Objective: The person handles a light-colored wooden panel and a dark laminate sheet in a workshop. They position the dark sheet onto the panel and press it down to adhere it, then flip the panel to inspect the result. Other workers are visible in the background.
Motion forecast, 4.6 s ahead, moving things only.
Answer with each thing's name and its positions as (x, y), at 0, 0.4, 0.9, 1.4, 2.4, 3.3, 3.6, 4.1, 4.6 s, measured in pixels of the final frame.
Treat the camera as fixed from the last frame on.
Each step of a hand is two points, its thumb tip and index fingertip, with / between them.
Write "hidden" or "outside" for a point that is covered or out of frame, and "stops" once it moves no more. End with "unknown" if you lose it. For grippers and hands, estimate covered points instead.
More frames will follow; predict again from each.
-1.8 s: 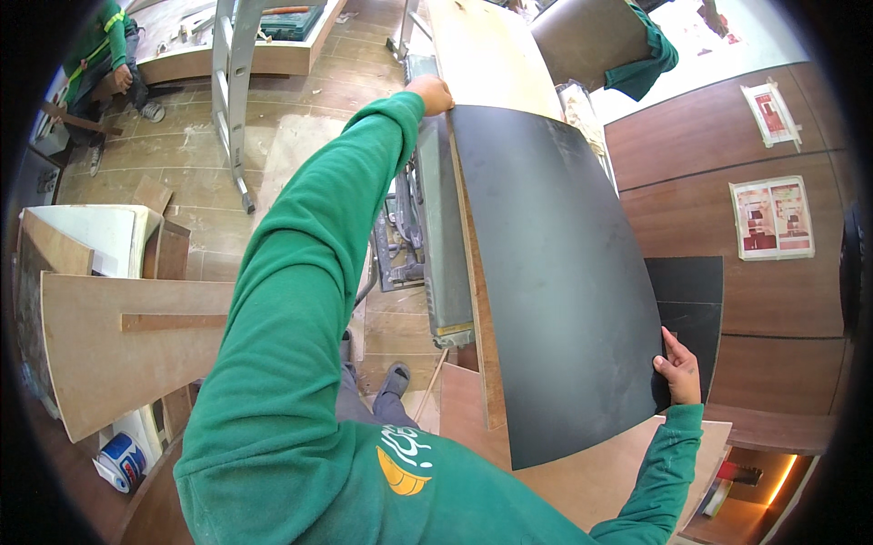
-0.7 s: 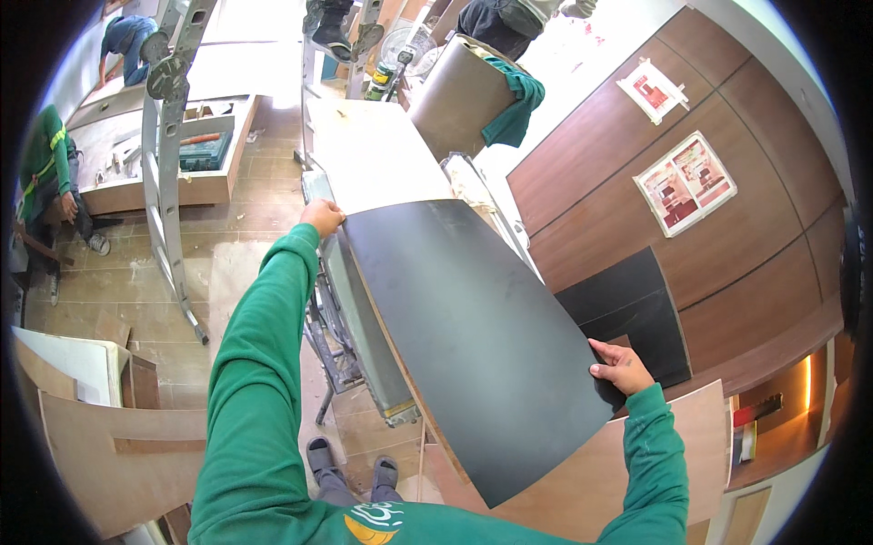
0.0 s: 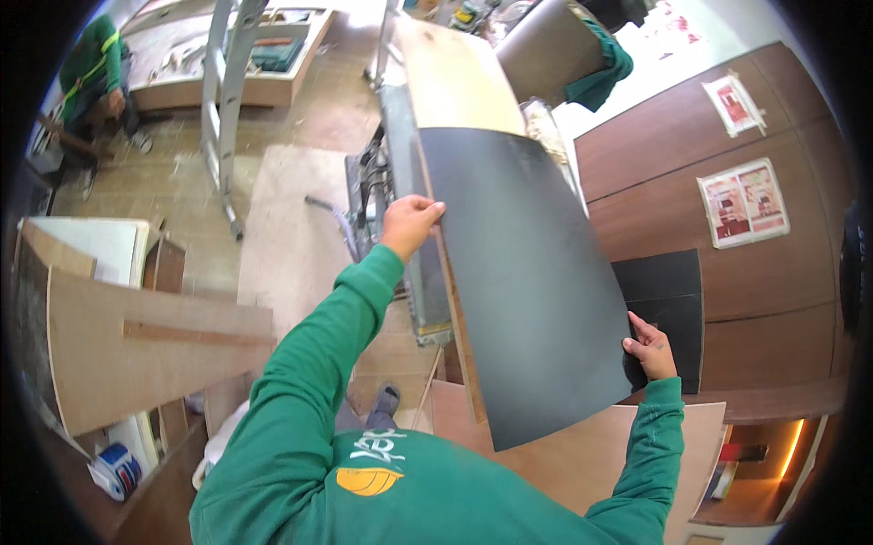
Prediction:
left hand: (441, 204)/(437, 209) (442, 209)/(437, 214) (444, 210)/(435, 214) (445, 214)/(434, 216) (441, 210)/(428, 215) (474, 392)/(469, 392) stops
right hand: (626, 347)/(630, 316) (629, 344)/(634, 313) (630, 340)/(636, 313) (626, 343)/(631, 316) (623, 343)/(629, 315) (616, 330)/(623, 303) stops

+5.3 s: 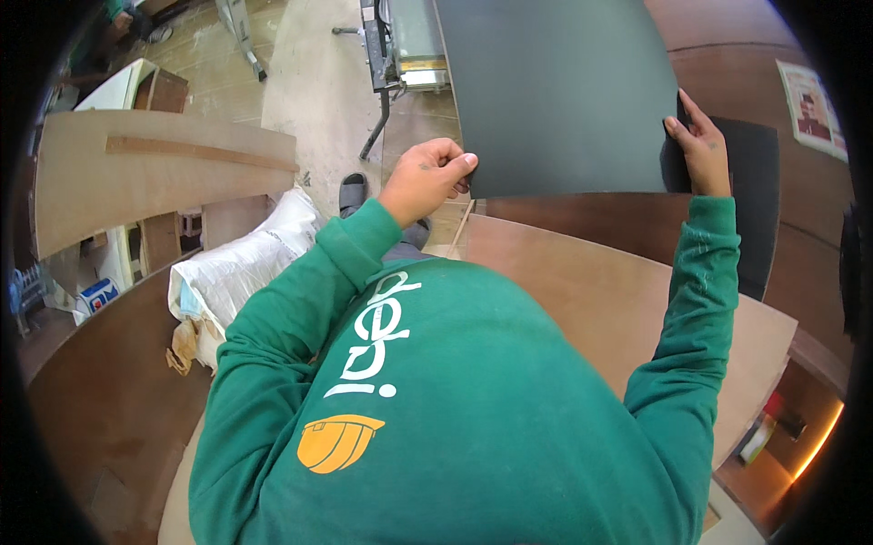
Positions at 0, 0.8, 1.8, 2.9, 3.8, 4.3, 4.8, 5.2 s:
dark laminate sheet: (559, 57) (560, 33) hidden outside outside outside outside outside

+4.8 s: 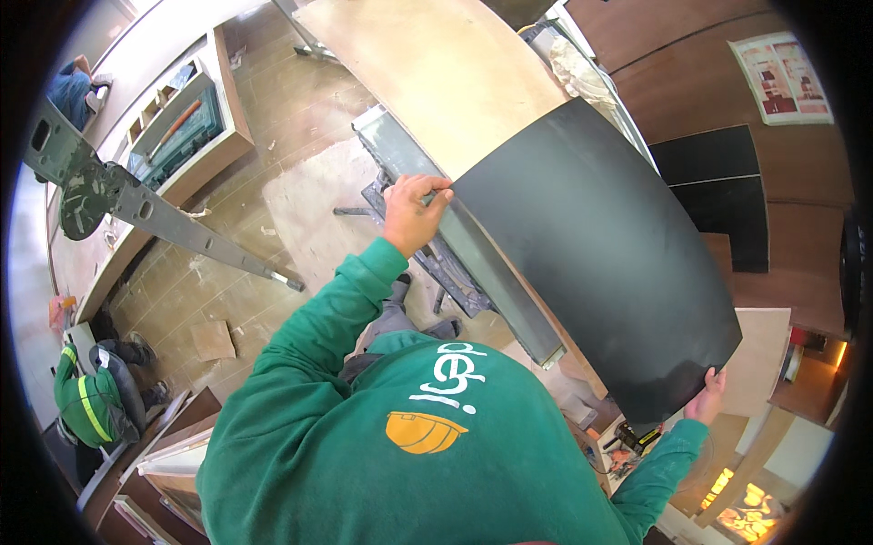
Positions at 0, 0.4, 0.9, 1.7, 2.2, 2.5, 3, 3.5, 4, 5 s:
dark laminate sheet: (607, 252) (600, 248) (604, 247) (603, 248) (600, 246) (600, 245) (598, 246) (592, 251) (605, 281) (633, 295)
left hand: (447, 195)/(446, 187) (453, 197)/(453, 188) (453, 197)/(453, 188) (453, 197)/(453, 189) (453, 194)/(453, 189) (455, 194)/(454, 188) (455, 192)/(453, 187) (449, 190)/(447, 179) (539, 310)/(520, 289) (594, 343)/(578, 314)
right hand: (713, 370)/(721, 358) (697, 376)/(706, 365) (702, 373)/(710, 364) (701, 369)/(712, 362) (699, 368)/(711, 364) (700, 365)/(711, 360) (696, 363)/(708, 358) (695, 367)/(701, 359) (697, 354)/(701, 349) (741, 309)/(720, 298)

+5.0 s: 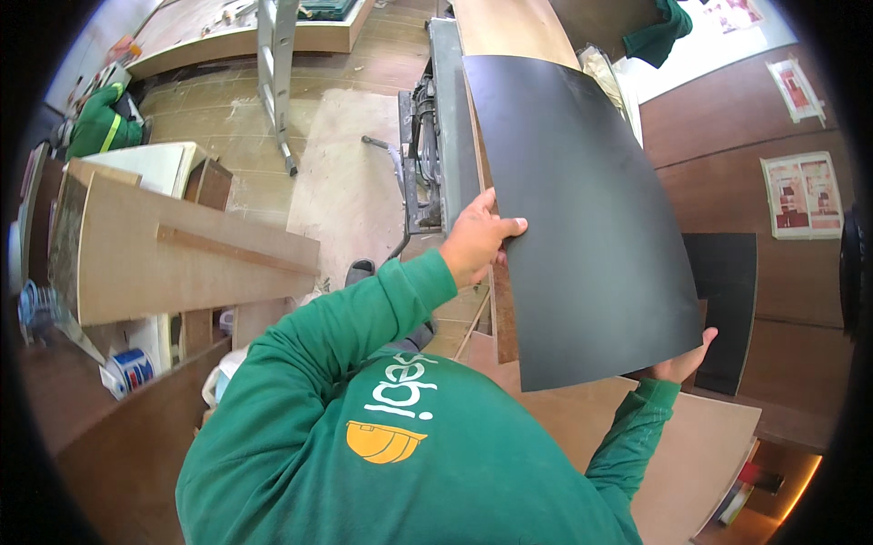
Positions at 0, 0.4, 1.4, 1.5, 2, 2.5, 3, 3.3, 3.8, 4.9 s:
dark laminate sheet: (584, 211) (589, 211) (576, 207) (574, 206) (578, 202) (576, 202) (572, 204) stops
left hand: (524, 223)/(517, 196) (524, 217)/(520, 197) (499, 139)/(472, 120) (499, 144)/(472, 124) (501, 145)/(474, 129) (500, 148)/(474, 138) (498, 151)/(473, 143) stops
right hand: (714, 327)/(689, 299) (716, 271)/(688, 265) (675, 279)/(678, 236) (674, 278)/(677, 236) (681, 273)/(682, 232) (678, 273)/(681, 232) (674, 277)/(677, 236) stops

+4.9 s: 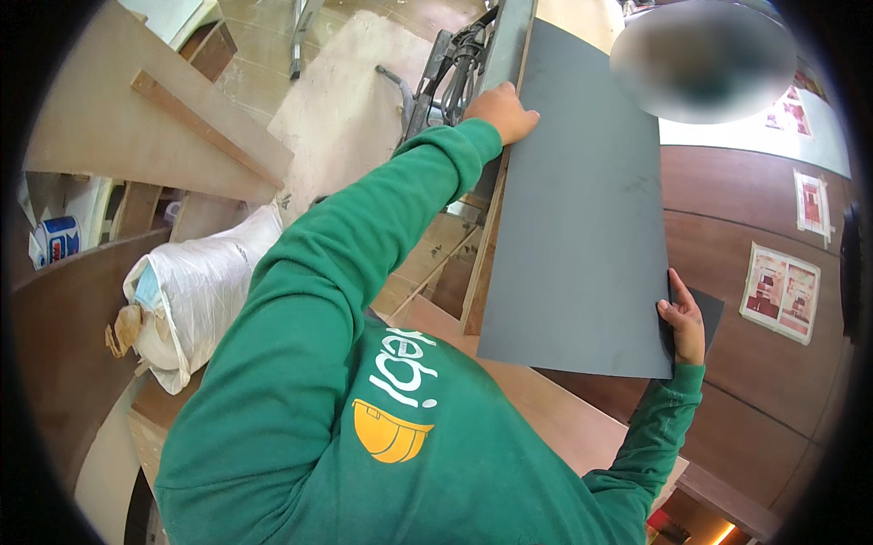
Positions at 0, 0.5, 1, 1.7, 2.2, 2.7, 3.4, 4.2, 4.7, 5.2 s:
dark laminate sheet: (585, 193) (583, 198) (577, 190) (574, 200) (572, 204) (570, 209) (571, 215) (566, 229) (565, 229) (572, 201)
left hand: (531, 114)/(506, 103) (497, 213)/(492, 220) (490, 242)/(482, 244) (489, 241)/(478, 238) (488, 239)/(476, 235) (483, 234)/(474, 233) (482, 235)/(474, 235) (478, 236)/(471, 237) stops
right hand: (660, 304)/(668, 270) (656, 303)/(666, 269) (644, 304)/(657, 269) (639, 302)/(653, 268) (633, 302)/(650, 268) (630, 297)/(646, 265) (625, 294)/(644, 262) (617, 295)/(635, 264) stops

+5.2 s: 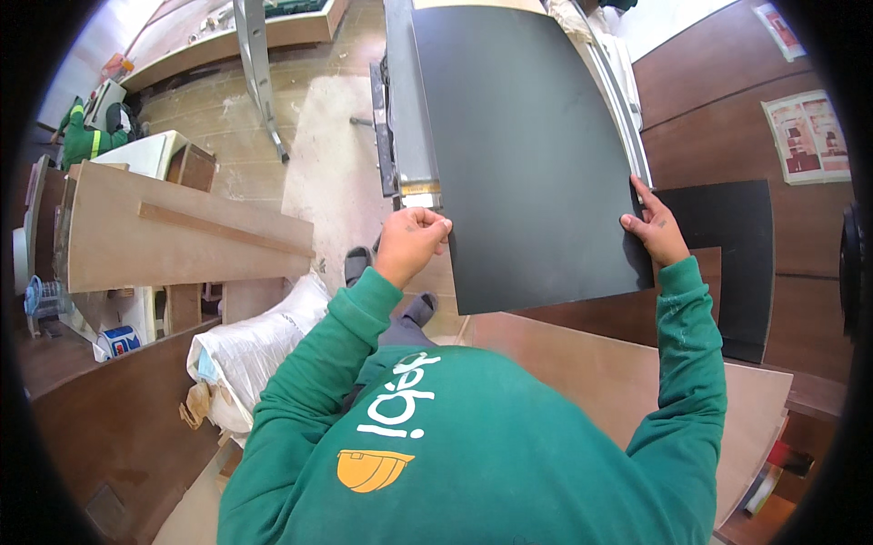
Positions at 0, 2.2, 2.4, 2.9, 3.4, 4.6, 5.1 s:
dark laminate sheet: (525, 143) (510, 139) (515, 143) (515, 150) (524, 171) (528, 187) (529, 190)
left hand: (447, 221)/(443, 227) (429, 20)/(427, 17) (438, 22)/(440, 21) (433, 7)/(423, 1) (427, 250)/(425, 252) (446, 290)/(445, 282) (444, 294)/(469, 287)
right hand: (626, 222)/(630, 178) (619, 232)/(624, 185) (621, 236)/(628, 190) (626, 232)/(631, 189) (613, 212)/(616, 176) (607, 202)/(611, 168) (609, 210)/(611, 179)

